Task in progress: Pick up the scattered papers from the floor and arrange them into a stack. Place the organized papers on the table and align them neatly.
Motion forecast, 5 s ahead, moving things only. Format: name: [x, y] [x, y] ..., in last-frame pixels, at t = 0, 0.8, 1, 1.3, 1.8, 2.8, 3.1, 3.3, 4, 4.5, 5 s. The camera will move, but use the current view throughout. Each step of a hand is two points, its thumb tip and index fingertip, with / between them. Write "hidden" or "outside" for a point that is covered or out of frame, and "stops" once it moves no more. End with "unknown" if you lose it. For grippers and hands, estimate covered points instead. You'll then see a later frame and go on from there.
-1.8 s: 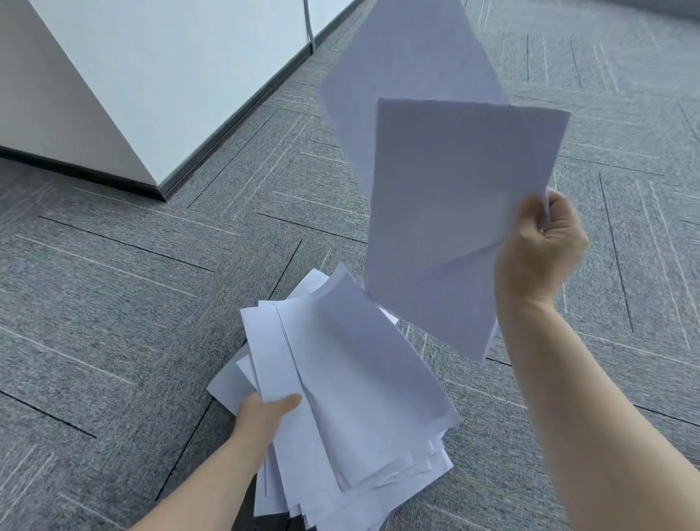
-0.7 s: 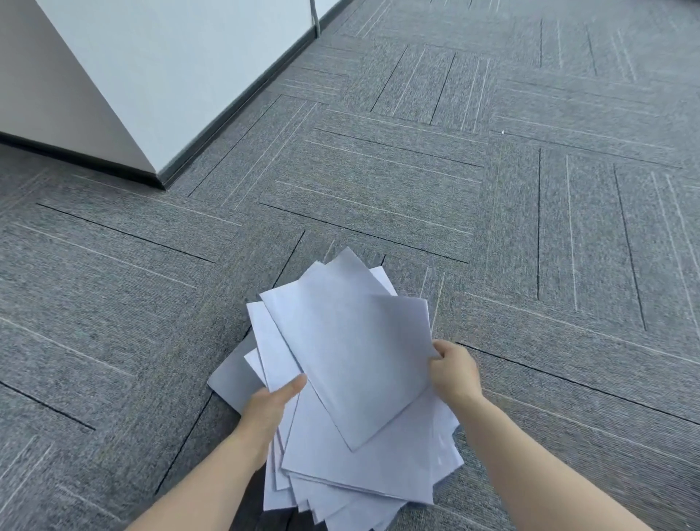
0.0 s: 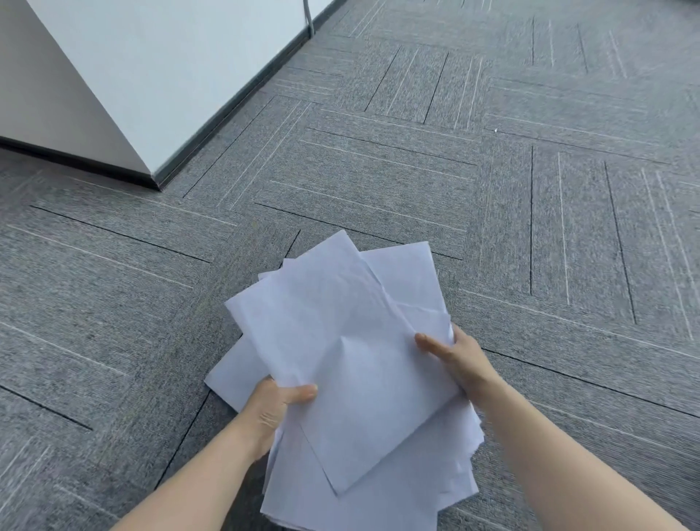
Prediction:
stack of white papers: [361, 394] [468, 411] [475, 418] [469, 416] [457, 414] [433, 407] [423, 386] [416, 357] [482, 202] hidden hidden
single white paper sheet: [235, 374] [302, 356] [311, 357] [311, 349] [292, 314] [423, 382] hidden hidden hidden hidden hidden
left hand: [316, 393]/[320, 376] [267, 356]/[256, 338] [270, 361]/[243, 345] [277, 363]/[241, 354] [263, 355]/[266, 349] [374, 387]/[362, 384] [366, 358]/[348, 346] [381, 358]/[367, 351] [407, 246]/[397, 222] unknown
right hand: [410, 340]/[420, 331] [517, 407]/[509, 391] [526, 418]/[519, 406] [520, 416]/[513, 404] [509, 408]/[502, 394] [476, 400]/[474, 384] [472, 387]/[472, 373] [471, 364]/[470, 351] [598, 239]/[600, 211] unknown

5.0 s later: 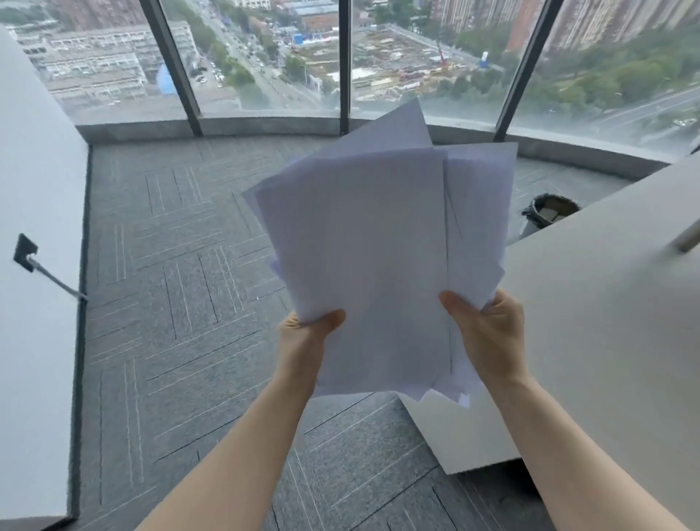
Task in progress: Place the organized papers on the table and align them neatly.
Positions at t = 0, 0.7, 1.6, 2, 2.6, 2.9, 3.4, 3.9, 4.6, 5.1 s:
stack of white papers: [383, 263] outside outside outside outside outside outside outside outside outside
left hand: [347, 318]/[340, 311] outside outside outside outside outside outside outside outside outside
right hand: [444, 294]/[454, 306] outside outside outside outside outside outside outside outside outside

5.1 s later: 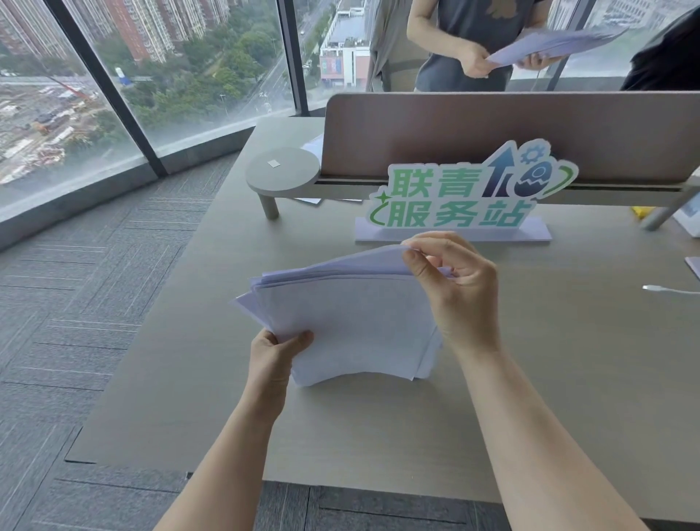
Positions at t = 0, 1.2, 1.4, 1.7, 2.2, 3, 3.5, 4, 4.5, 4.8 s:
stack of white papers: [352, 317] [362, 312] [362, 315] [369, 304] [362, 314] [373, 341] [385, 318] [384, 335] stops
left hand: [313, 339]/[309, 321] [328, 349]/[319, 321] [327, 348]/[323, 329] [318, 327]/[313, 332] [335, 304]/[341, 304] [293, 327]/[284, 287] [318, 320]/[311, 309] [294, 287]/[291, 311] [305, 289]/[300, 307] [306, 290]/[303, 296]
right hand: [407, 252]/[405, 252] [415, 331]/[405, 318] [415, 334]/[404, 320] [417, 323]/[436, 287] [436, 313]/[437, 282] [444, 348]/[438, 340] [456, 334]/[458, 329] [480, 306]/[462, 312] [477, 310]/[461, 309] [478, 305]/[470, 299]

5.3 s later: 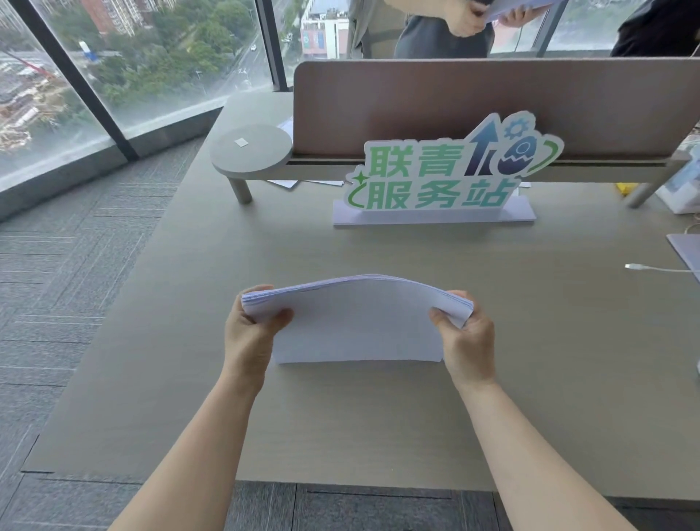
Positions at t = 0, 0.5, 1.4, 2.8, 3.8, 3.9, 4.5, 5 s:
stack of white papers: [359, 319] [355, 322] [352, 324] [252, 324] [242, 299] [230, 297] [197, 284] [201, 290]
left hand: [296, 313]/[280, 292] [280, 306]/[268, 308] [263, 291]/[262, 302] [194, 354]/[203, 344] [183, 326]/[189, 340] [174, 324]/[177, 339] [149, 308]/[153, 316] [142, 310]/[146, 309]
right hand: [432, 310]/[434, 302] [443, 310]/[436, 305] [421, 330]/[428, 312] [344, 308]/[337, 318] [298, 313]/[296, 317] [285, 310]/[281, 311] [239, 301]/[231, 303] [247, 302]/[249, 305]

